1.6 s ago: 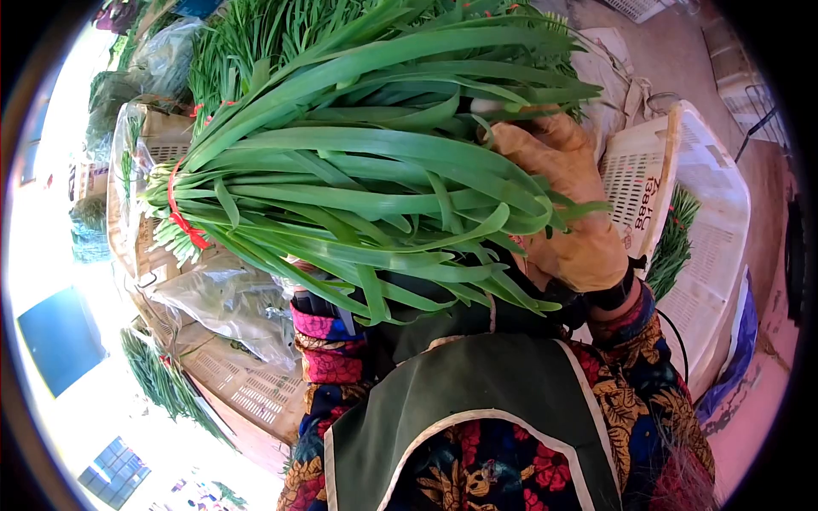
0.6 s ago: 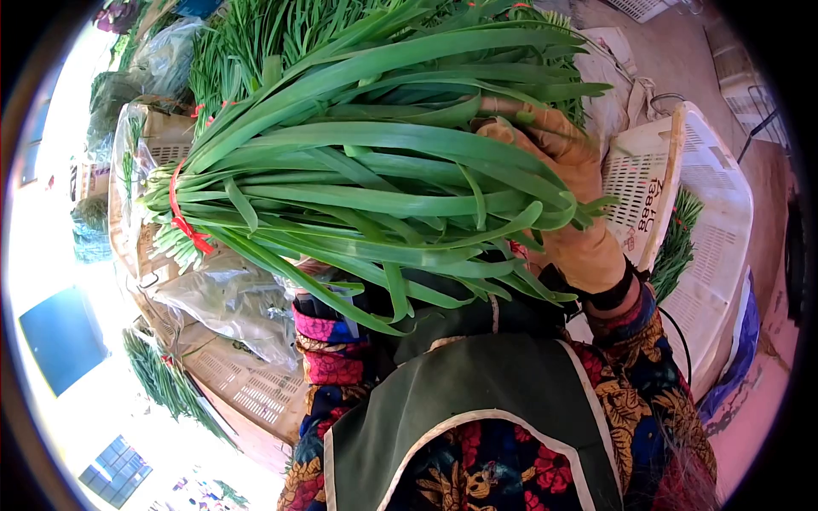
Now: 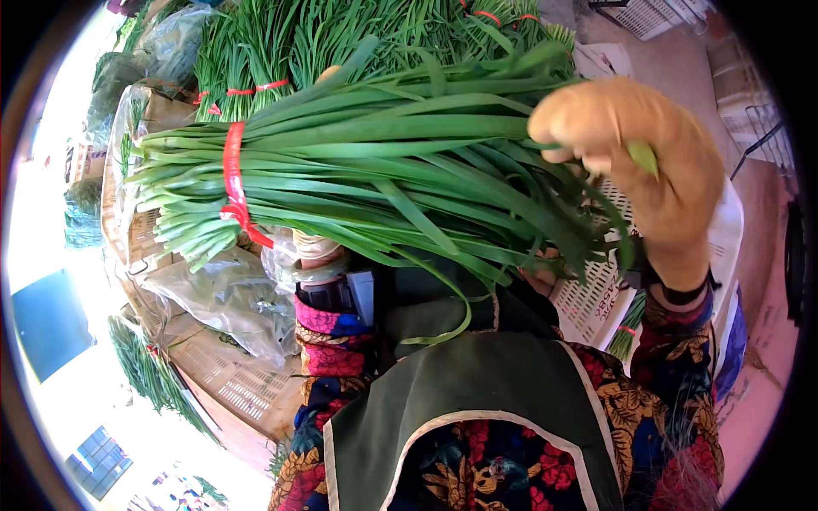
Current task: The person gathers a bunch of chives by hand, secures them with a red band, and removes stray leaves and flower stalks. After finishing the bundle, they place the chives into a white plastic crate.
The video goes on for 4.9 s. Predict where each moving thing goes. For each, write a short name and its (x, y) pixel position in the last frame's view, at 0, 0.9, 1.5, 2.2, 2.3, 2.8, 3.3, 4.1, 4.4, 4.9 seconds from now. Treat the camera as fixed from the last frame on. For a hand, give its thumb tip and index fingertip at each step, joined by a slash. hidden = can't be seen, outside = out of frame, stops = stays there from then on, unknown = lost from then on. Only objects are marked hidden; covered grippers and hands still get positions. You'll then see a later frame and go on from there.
chive bunch with red band: (358, 166) (400, 232) (389, 226) (414, 220) (421, 223) (419, 231) (417, 230) (428, 221) (417, 227) (417, 227)
left hand: (338, 204)/(317, 159) (368, 202)/(352, 156) (396, 288)/(404, 255) (453, 228)/(447, 203) (440, 221)/(433, 204) (433, 196)/(428, 181) (433, 186)/(431, 177) (435, 181)/(434, 166) (424, 177)/(421, 173) (424, 167)/(423, 166)
right hand: (590, 152)/(567, 118) (594, 137)/(549, 104) (639, 220)/(600, 191) (619, 155)/(586, 125) (609, 147)/(580, 126) (577, 153)/(543, 137) (580, 151)/(570, 126) (483, 175)/(475, 178) (484, 173)/(477, 174) (485, 183)/(475, 176)

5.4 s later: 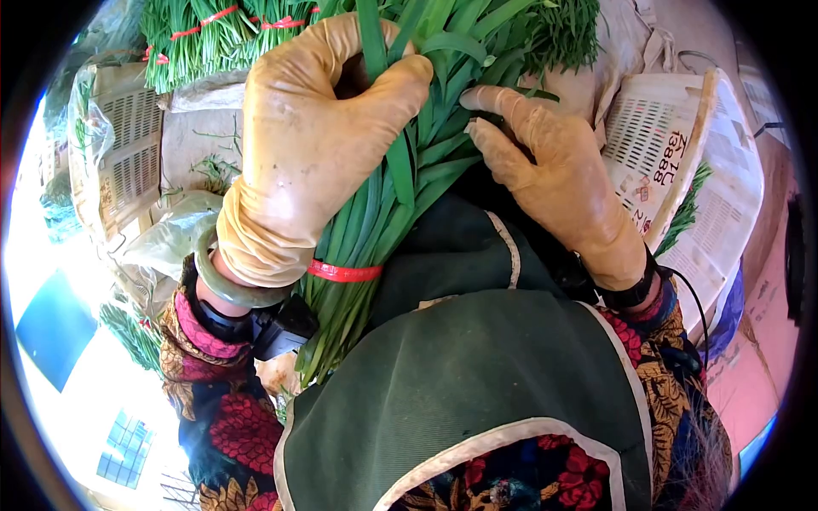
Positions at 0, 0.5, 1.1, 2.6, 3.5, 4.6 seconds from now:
chive bunch with red band: (399, 164) (401, 166) (407, 166) (382, 177) (388, 199) (365, 195)
budded chive flower stalks: hidden hidden hidden (585, 166) (567, 156) (563, 191)
left hand: (414, 71)/(412, 50) (408, 70)/(403, 46) (460, 76)/(463, 27) (412, 196)/(299, 60) (416, 231)/(428, 170) (356, 242)/(296, 104)
right hand: (482, 127)/(474, 97) (466, 110)/(458, 120) (472, 92)/(467, 102) (552, 182)/(526, 144) (565, 159)/(530, 137) (525, 207)/(498, 175)

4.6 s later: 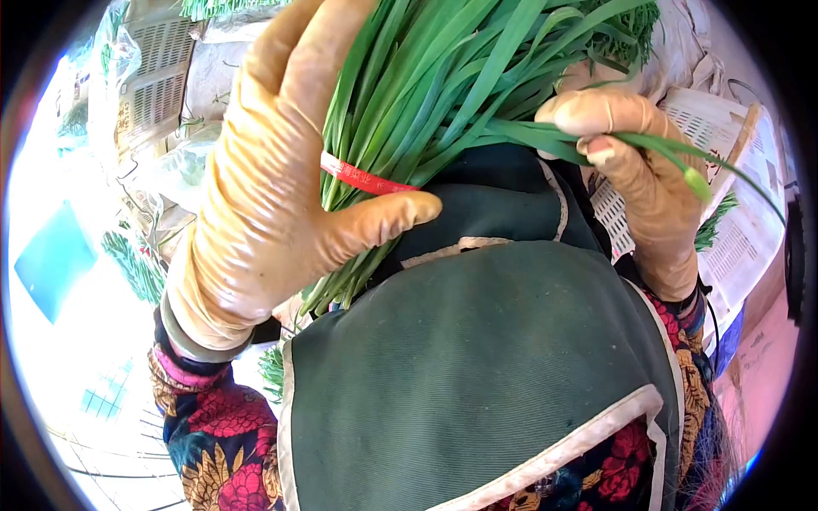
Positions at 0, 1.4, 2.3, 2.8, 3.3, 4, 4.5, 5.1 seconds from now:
chive bunch with red band: (428, 96) (411, 132) (438, 112) (450, 102) (463, 104) (460, 112) (438, 114) (415, 104)
budded chive flower stalks: (633, 141) (606, 295) (592, 139) (606, 88) (625, 128) (616, 127) (606, 119) (576, 68)
left hand: (398, 156)/outside (427, 176)/(379, 29) (413, 154)/(443, 107) (433, 156)/(457, 124) (392, 168)/(477, 99) (459, 105)/(529, 119) (494, 63)/(524, 25) (413, 172)/(436, 122)
right hand: (596, 145)/(567, 113) (559, 289)/(543, 249) (574, 141)/(533, 118) (577, 83)/(511, 100) (607, 113)/(536, 122) (624, 107)/(565, 105) (571, 118)/(517, 114) (509, 106)/(480, 98)

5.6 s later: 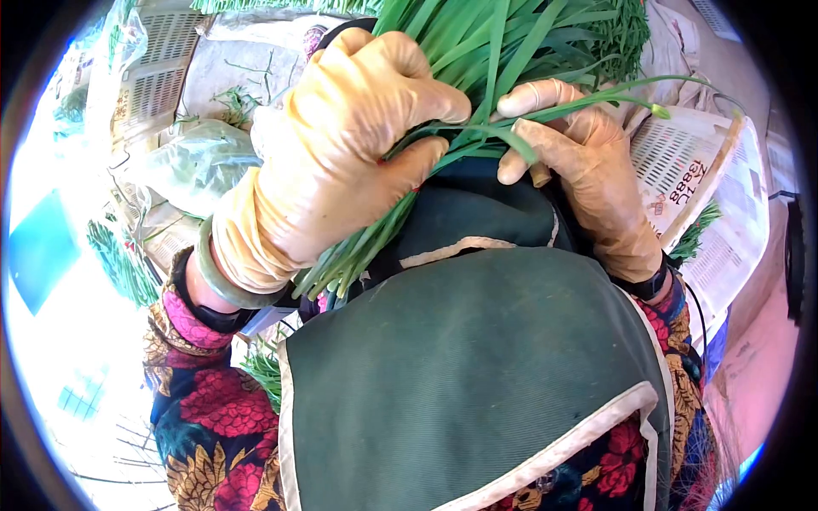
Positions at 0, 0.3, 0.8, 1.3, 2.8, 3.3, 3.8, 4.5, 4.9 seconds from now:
chive bunch with red band: (441, 96) (454, 91) (459, 91) (458, 92) (463, 77) (422, 102) (424, 102) (436, 114) (416, 116)
budded chive flower stalks: (588, 101) (585, 99) (595, 108) (591, 113) (650, 164) (638, 251) (631, 167) (621, 109) (454, 42)
left hand: (416, 139)/(460, 110) (436, 149)/(476, 111) (435, 147)/(453, 112) (432, 143)/(457, 100) (434, 146)/(455, 100) (401, 169)/(397, 39) (412, 142)/(403, 37) (442, 164)/(430, 25) (435, 160)/(434, 29)
right hand: (517, 120)/(500, 108) (527, 119)/(510, 117) (535, 122)/(517, 116) (538, 129)/(522, 118) (538, 160)/(515, 144) (526, 220)/(516, 186) (545, 164)/(524, 150) (544, 115)/(520, 102) (484, 3)/outside

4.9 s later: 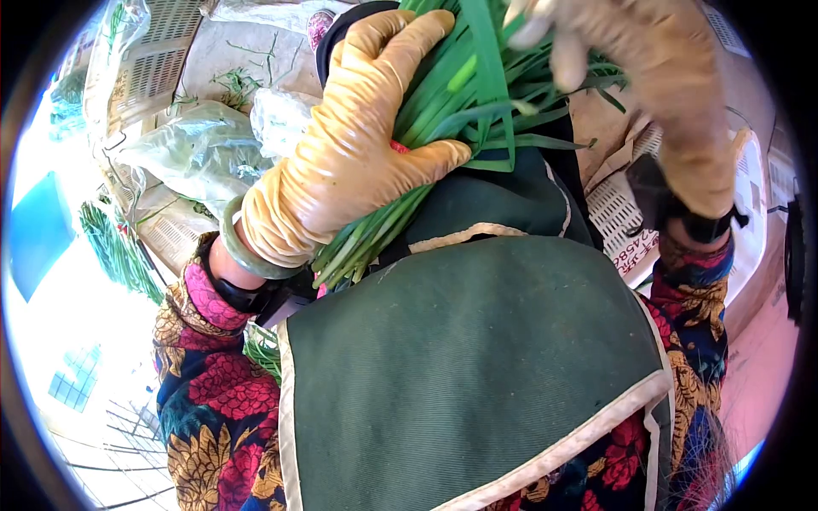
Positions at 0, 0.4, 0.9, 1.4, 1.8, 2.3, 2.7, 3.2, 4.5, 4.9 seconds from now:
chive bunch with red band: (441, 102) (471, 80) (475, 79) (471, 83) (469, 85) (467, 87) (456, 89) (438, 93) (465, 75) (491, 86)
budded chive flower stalks: (498, 32) (703, 86) (632, 89) (600, 84) (615, 81) (599, 87) (617, 95) (546, 110) (629, 109) (561, 135)
left hand: (455, 149)/(467, 17) (439, 135)/(452, 15) (442, 139)/(452, 16) (444, 140)/(463, 15) unknown
right hand: outside (704, 67)/(662, 35) (599, 84)/(580, 90) (588, 114)/(557, 104) (583, 82)/(563, 76) (564, 83)/(551, 90) (562, 97)/(548, 99) (515, 133)/(503, 130) (601, 106)/(564, 95) (569, 174)/(551, 157)

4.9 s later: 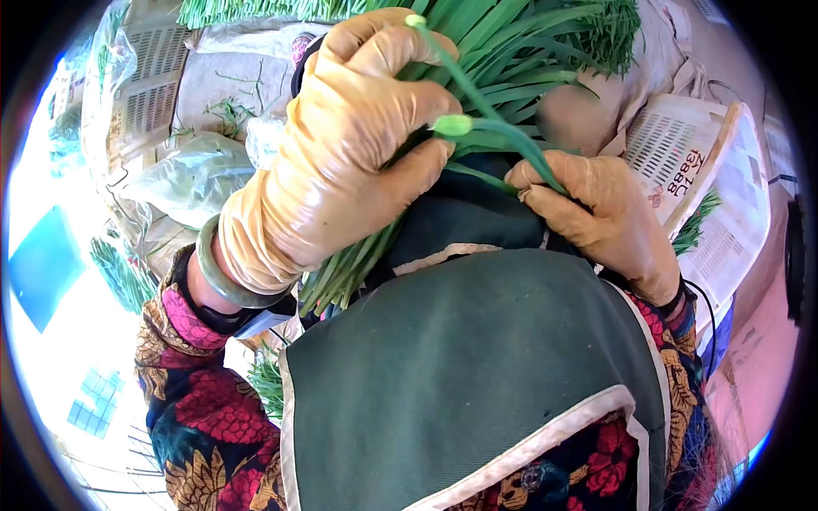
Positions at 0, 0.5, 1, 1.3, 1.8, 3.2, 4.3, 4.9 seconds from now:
chive bunch with red band: (435, 109) (407, 102) (406, 104) (427, 97) (413, 86) (550, 62) (356, 94) (291, 151)
budded chive flower stalks: (524, 143) (490, 88) (425, 148) (527, 96) (576, 53) (674, 110) (710, 44) hidden
left hand: (423, 143)/(465, 120) (431, 104)/(415, 19) (377, 140)/(381, 72) (417, 96)/(425, 59) (433, 64)/(429, 57) (591, 103)/(612, 89) (259, 80)/(256, 56) (239, 203)/(248, 165)
right hand: (536, 183)/(517, 167) (465, 157)/(438, 120) (461, 208)/(427, 189) (499, 137)/(471, 143) (561, 53)/(530, 52) (657, 109)/(626, 96) unknown

